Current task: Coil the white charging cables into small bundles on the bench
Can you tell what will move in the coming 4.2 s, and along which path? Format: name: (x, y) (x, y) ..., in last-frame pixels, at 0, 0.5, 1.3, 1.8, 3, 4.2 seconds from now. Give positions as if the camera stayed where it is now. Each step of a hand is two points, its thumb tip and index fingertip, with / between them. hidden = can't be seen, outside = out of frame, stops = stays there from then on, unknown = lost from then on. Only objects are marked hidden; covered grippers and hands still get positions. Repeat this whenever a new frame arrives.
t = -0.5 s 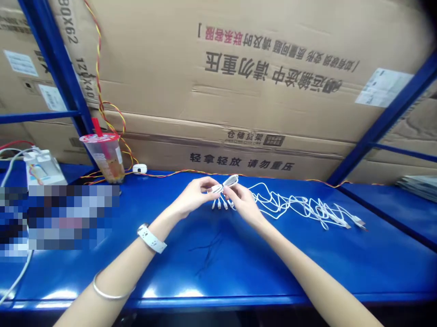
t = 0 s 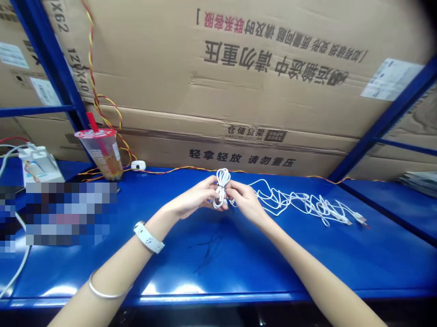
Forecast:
white charging cable: (221, 188) (191, 163) (204, 184) (200, 176) (223, 186) (230, 189)
black twist tie: (222, 186) (235, 172) (229, 194) (222, 220) hidden hidden
left hand: (224, 197)/(231, 185) (212, 171)/(206, 170) (214, 197)/(205, 201) (209, 176)/(213, 182) (214, 177)/(222, 181) (226, 185)/(231, 183)
right hand: (228, 190)/(224, 197) (243, 183)/(245, 190) (236, 192)/(231, 197) (226, 213)/(223, 219) (226, 197)/(221, 197) (231, 194)/(230, 191)

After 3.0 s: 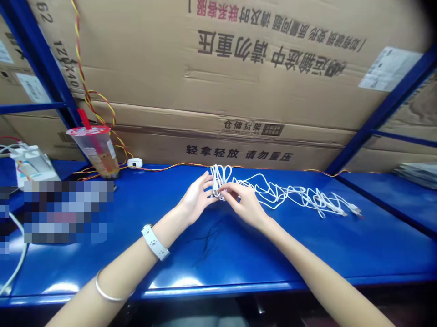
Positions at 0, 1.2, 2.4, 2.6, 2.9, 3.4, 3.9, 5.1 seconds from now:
white charging cable: (219, 181) (226, 184) (266, 183) (278, 181) (291, 187) hidden hidden hidden
pile of white charging cables: (288, 196) (288, 196) (288, 196) (288, 196) (288, 196) (280, 194) (276, 193) (224, 181)
left hand: (210, 172)/(219, 176) (222, 180)/(228, 178) (224, 207)/(223, 197) (225, 207)/(222, 197) (224, 205)/(222, 197) (220, 202)/(219, 196) (247, 199)/(244, 181) (214, 201)/(207, 202)
right hand: (223, 192)/(218, 193) (228, 189)/(227, 186) (281, 172)/(279, 174) (316, 163)/(315, 166) (371, 178)/(376, 186) (349, 204)/(348, 191) (313, 211)/(307, 191) (249, 187)/(251, 167)

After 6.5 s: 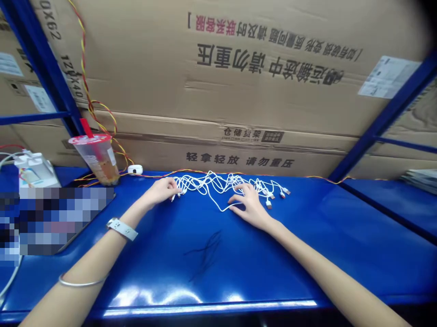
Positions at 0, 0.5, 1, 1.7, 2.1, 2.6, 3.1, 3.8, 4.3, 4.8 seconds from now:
white charging cable: hidden hidden hidden (188, 184) (180, 181) (181, 181) (183, 171) (185, 168) (185, 175) (192, 188)
left hand: (182, 189)/(175, 190) (162, 180)/(160, 177) (163, 183)/(163, 185) (166, 192)/(161, 196) (157, 192)/(156, 194) (156, 194)/(153, 195) (162, 182)/(162, 183) (169, 156)/(182, 163) (173, 161)/(176, 171) (198, 177)/(197, 178)
right hand: (231, 206)/(230, 204) (228, 201)/(228, 198) (227, 201)/(227, 193) (226, 204)/(227, 203) (223, 201)/(223, 201) (224, 200)/(225, 202) (201, 185)/(200, 185) (198, 172)/(196, 174) (206, 185)/(204, 177) (208, 182)/(208, 184)

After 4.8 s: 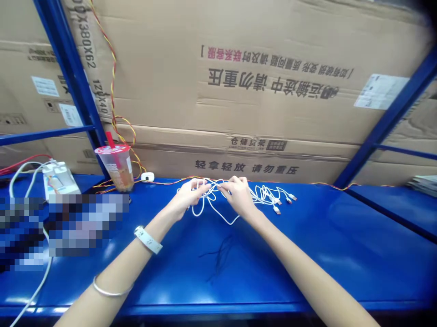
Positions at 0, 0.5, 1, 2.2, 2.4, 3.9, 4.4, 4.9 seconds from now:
white charging cable: (203, 193) (200, 192) (193, 190) (198, 194) (191, 193) (176, 154) (198, 171) (182, 177)
left hand: (211, 183)/(208, 184) (194, 167)/(199, 179) (183, 166)/(187, 176) (194, 169)/(198, 181) (181, 162)/(184, 175) (168, 118)/(175, 122) (208, 164)/(210, 161) (173, 148)/(180, 163)
right hand: (218, 188)/(218, 190) (227, 187)/(226, 190) (236, 180)/(237, 170) (202, 203)/(204, 197) (208, 201)/(212, 203) (215, 181)/(211, 181) (214, 170)/(213, 170) (191, 177)/(195, 174)

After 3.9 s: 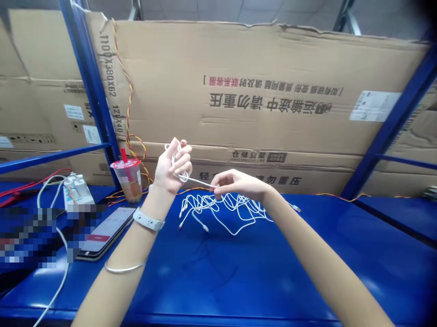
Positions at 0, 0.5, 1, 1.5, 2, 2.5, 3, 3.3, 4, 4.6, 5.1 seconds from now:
white charging cable: (182, 170) (201, 184) (187, 190) (160, 178) (188, 193) (193, 199) (193, 206) (198, 212) (211, 202) (223, 209) (222, 211)
left hand: (176, 140)/(182, 143) (210, 178)/(212, 175) (179, 164)/(185, 177) (168, 165)/(159, 168) (189, 175)/(197, 185) (206, 195)/(206, 193) (201, 196)/(207, 203) (203, 200)/(216, 216) (206, 202)/(208, 199) (215, 209)/(217, 206) (213, 211)/(216, 208)
right hand: (216, 194)/(212, 194) (215, 183)/(215, 183) (195, 190)/(198, 187) (180, 215)/(181, 217) (198, 186)/(197, 190) (201, 189)/(199, 189) (197, 194)/(196, 192) (197, 202)/(196, 201) (217, 202)/(211, 201) (226, 213)/(222, 212) (220, 214)/(219, 207)

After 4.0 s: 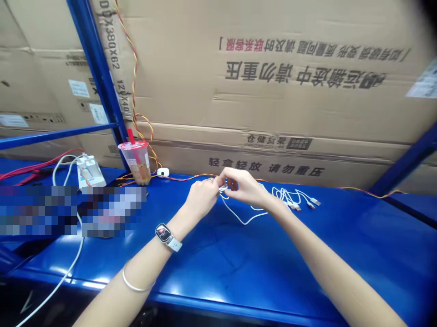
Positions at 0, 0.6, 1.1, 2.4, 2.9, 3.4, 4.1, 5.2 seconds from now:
white charging cable: (221, 189) (235, 197) (233, 199) (236, 216) (235, 218) (236, 215) (229, 203) (237, 194)
left hand: (216, 189)/(218, 186) (225, 197)/(228, 193) (223, 198)/(227, 195) (231, 212)/(233, 210) (230, 211)/(229, 209) (225, 211)/(229, 209) (237, 218)/(234, 216) (244, 205)/(243, 214)
right hand: (228, 189)/(222, 188) (238, 202)/(233, 201) (232, 202)/(231, 195) (237, 214)/(237, 215) (235, 215)/(235, 221) (235, 212)/(238, 217) (231, 207)/(232, 203) (239, 199)/(239, 195)

